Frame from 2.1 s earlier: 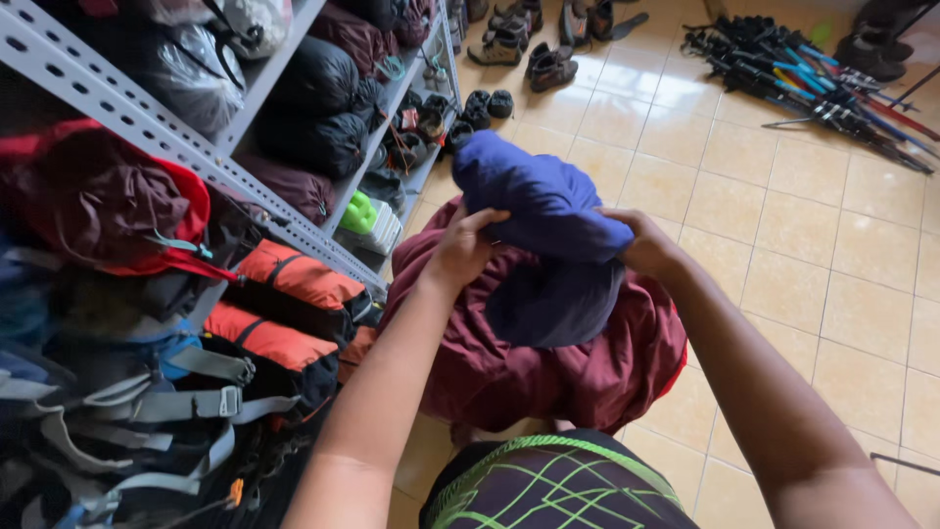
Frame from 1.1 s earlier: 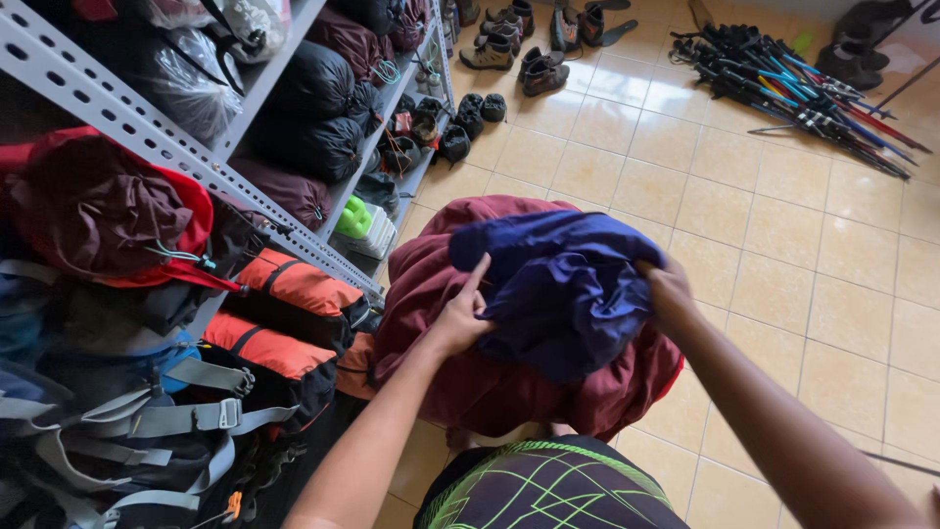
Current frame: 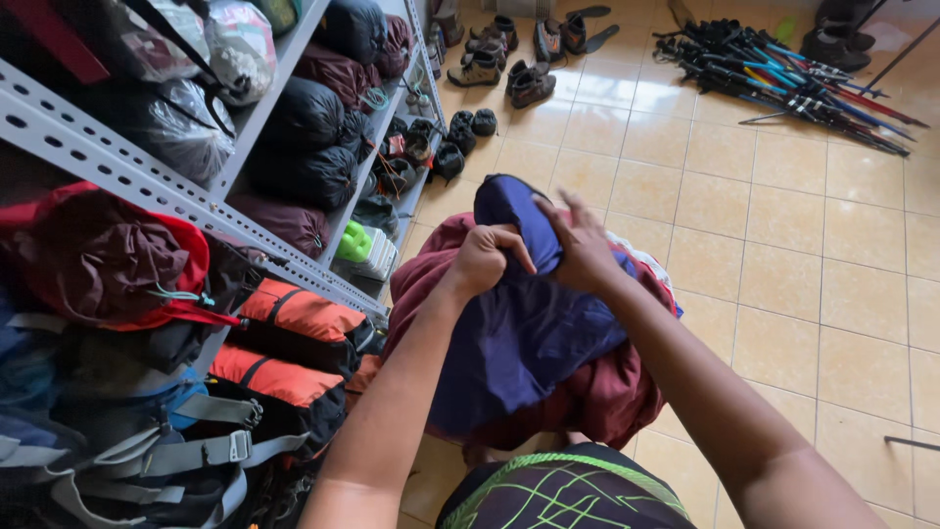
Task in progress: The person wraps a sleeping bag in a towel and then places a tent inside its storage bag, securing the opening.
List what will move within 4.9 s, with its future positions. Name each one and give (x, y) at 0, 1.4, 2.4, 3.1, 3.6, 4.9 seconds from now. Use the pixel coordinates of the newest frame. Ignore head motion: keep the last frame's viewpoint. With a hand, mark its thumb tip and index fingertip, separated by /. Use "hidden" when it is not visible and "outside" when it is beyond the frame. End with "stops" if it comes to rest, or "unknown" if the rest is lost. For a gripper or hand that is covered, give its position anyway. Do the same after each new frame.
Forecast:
blue fabric cover: (526, 309) (490, 284) (517, 357) (530, 340) stops
cream towel: hidden hidden (544, 299) (536, 273) (539, 296) (538, 288)
left hand: (501, 267)/(538, 262) (488, 268)/(473, 221) (495, 333)/(475, 295) (391, 310)/(408, 293) (504, 315)/(501, 272) (380, 296)/(392, 290)
right hand: (540, 280)/(536, 197) (526, 299)/(542, 274) (566, 265)/(592, 245) (667, 231)/(655, 217) (565, 311)/(552, 258) (671, 277)/(677, 262)

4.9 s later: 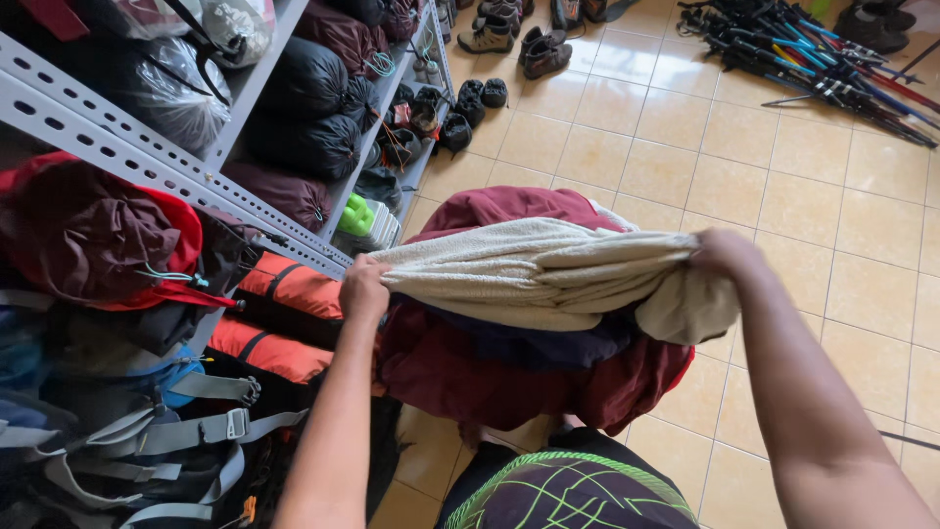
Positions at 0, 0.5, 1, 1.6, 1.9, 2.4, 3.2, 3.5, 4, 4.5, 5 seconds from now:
cream towel: (543, 273) (541, 280) (549, 280) (554, 283) (551, 291) (541, 287) (541, 299) (537, 308) (533, 308) (531, 303) (541, 309)
left hand: (379, 276)/(392, 269) (509, 312)/(514, 292) (399, 269)/(402, 271) (508, 364)/(516, 359) (422, 350)/(425, 354) (404, 308)/(399, 313) (403, 351)/(406, 346) (470, 358)/(473, 336) (495, 343)/(504, 330) (473, 301)/(471, 291) (500, 360)/(506, 353)
right hand: (681, 268)/(689, 252) (561, 313)/(545, 278) (650, 236)/(647, 217) (604, 333)/(580, 309) (625, 346)/(626, 346) (634, 324)/(643, 318) (581, 377)/(580, 374) (574, 356)/(576, 351) (592, 299)/(591, 298) (595, 238)/(585, 240) (596, 341)/(585, 320)

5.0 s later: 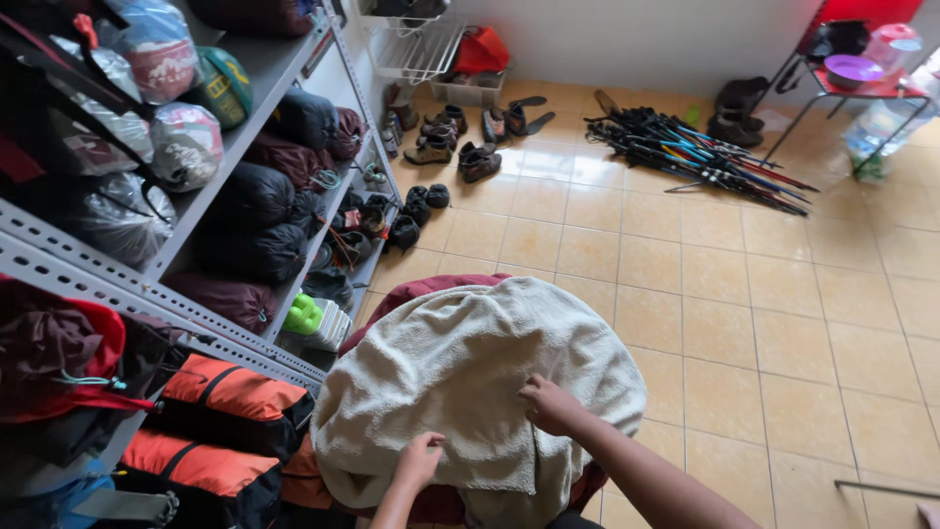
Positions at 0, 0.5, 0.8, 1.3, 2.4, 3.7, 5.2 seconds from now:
cream towel: (477, 389) (478, 394) (478, 394) (478, 394) (455, 388) (360, 416) (360, 416)
green stuff sack: (220, 85) (220, 85) (220, 85) (220, 85) (220, 85) (220, 85) (229, 54)
plastic-wrapped gray sleeping bag with blue and red end: (154, 50) (154, 50) (154, 50) (154, 50) (154, 50) (154, 50) (178, 49)
left hand: (440, 446)/(446, 438) (460, 461)/(468, 452) (493, 422)/(493, 407) (573, 380)/(560, 365) (508, 360)/(488, 365) (292, 142)/(258, 141) (167, 70)/(188, 122)
right hand: (526, 414)/(515, 395) (540, 437)/(528, 421) (575, 407)/(559, 395) (661, 347)/(641, 338) unknown

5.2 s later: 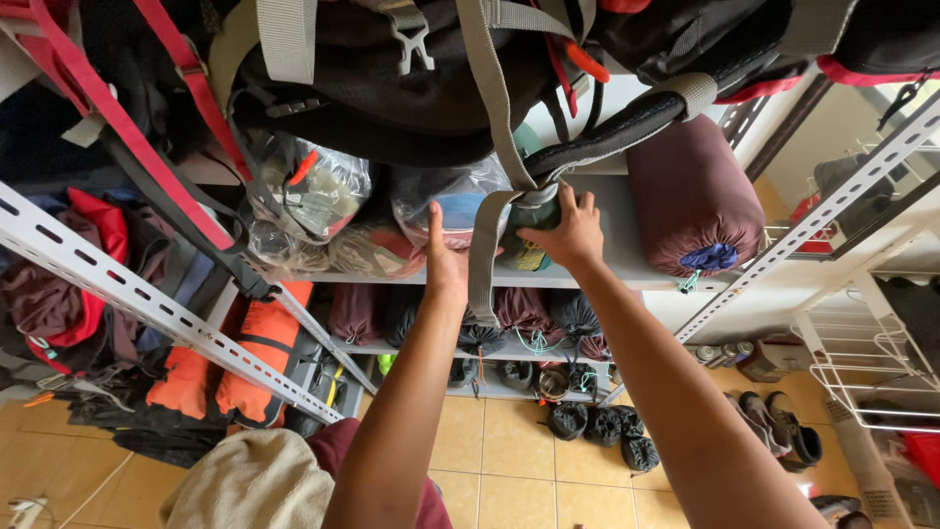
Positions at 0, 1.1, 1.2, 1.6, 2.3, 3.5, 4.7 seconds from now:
green stuff sack: (532, 228) (568, 207) (568, 207) (568, 207) (568, 207) (585, 209) (587, 204)
plastic-wrapped gray sleeping bag with blue and red end: (448, 203) (454, 202) (455, 200) (463, 205) (465, 211) (484, 217) (496, 220)
left hand: (433, 201)/(446, 223) (466, 249)/(414, 168) (466, 253)/(427, 167) (466, 263)/(439, 180) (461, 279)/(445, 199) (476, 257)/(478, 196) (590, 252)/(564, 200)
right hand: (519, 240)/(558, 185) (463, 215)/(495, 161) (464, 212)/(493, 159) (470, 221)/(496, 169) (477, 247)/(496, 211) (544, 224)/(557, 195) (577, 243)/(617, 204)

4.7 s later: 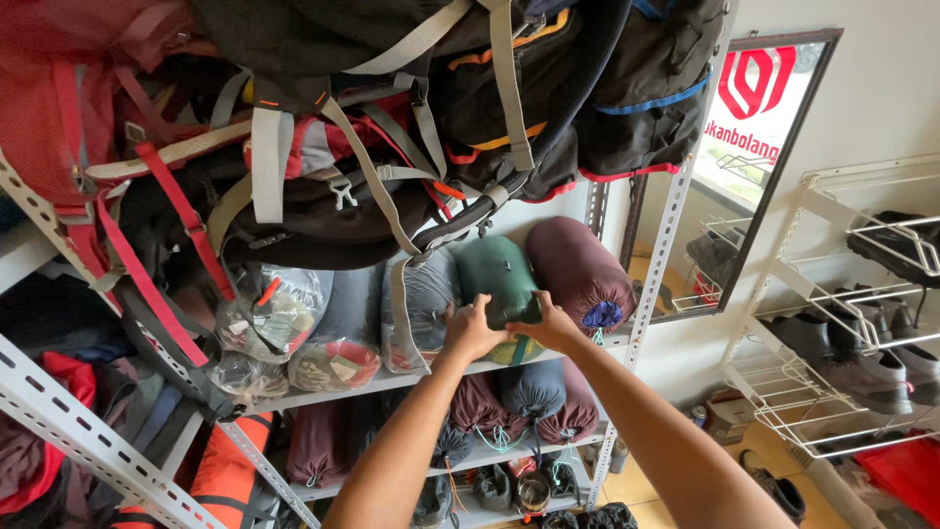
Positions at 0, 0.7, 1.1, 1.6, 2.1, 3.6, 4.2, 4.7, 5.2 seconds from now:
green stuff sack: (499, 291) (516, 308) (518, 317) (520, 327) (537, 354) outside outside outside outside
left hand: (518, 333)/(488, 297) (508, 332)/(481, 326) (527, 335)/(483, 334) (538, 352)/(478, 344) (533, 445)/(483, 353) outside outside outside outside
right hand: (505, 327)/(531, 292) (534, 331)/(560, 322) (540, 326)/(565, 332) (535, 336)/(571, 333) (551, 411)/(569, 350) outside outside outside outside

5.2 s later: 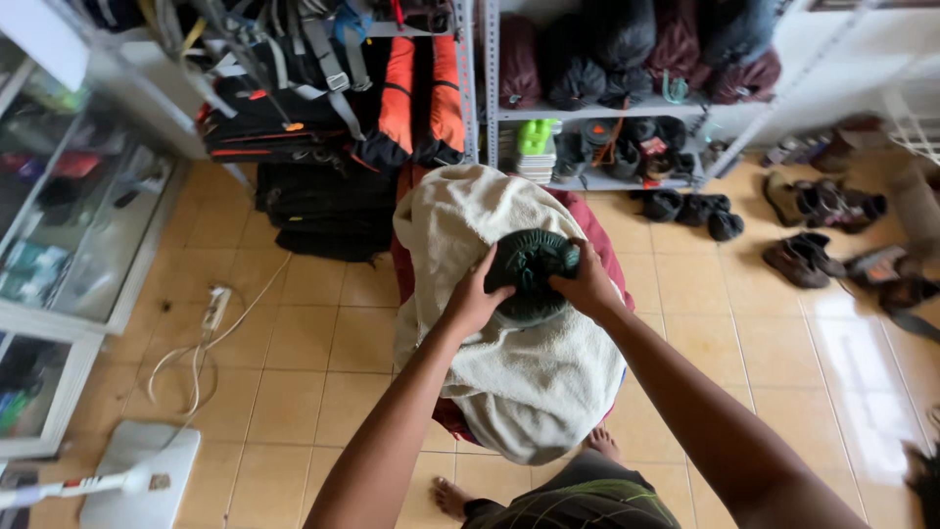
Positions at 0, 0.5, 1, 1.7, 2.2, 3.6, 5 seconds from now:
green stuff sack: (530, 275) (512, 295) (512, 275) (529, 271) (508, 264) (509, 275) (507, 272)
left hand: (516, 288)/(500, 243) (463, 340)/(488, 310) (445, 287)/(477, 272) (531, 251)/(543, 227) (522, 241)/(553, 234) (511, 280)/(525, 277) (531, 268)/(522, 267)
right hand: (549, 282)/(570, 241) (536, 294)/(550, 262) (536, 274)/(550, 251) (554, 261)/(564, 251) (535, 260)/(550, 261) (517, 290)/(529, 285) (518, 290)/(529, 279)

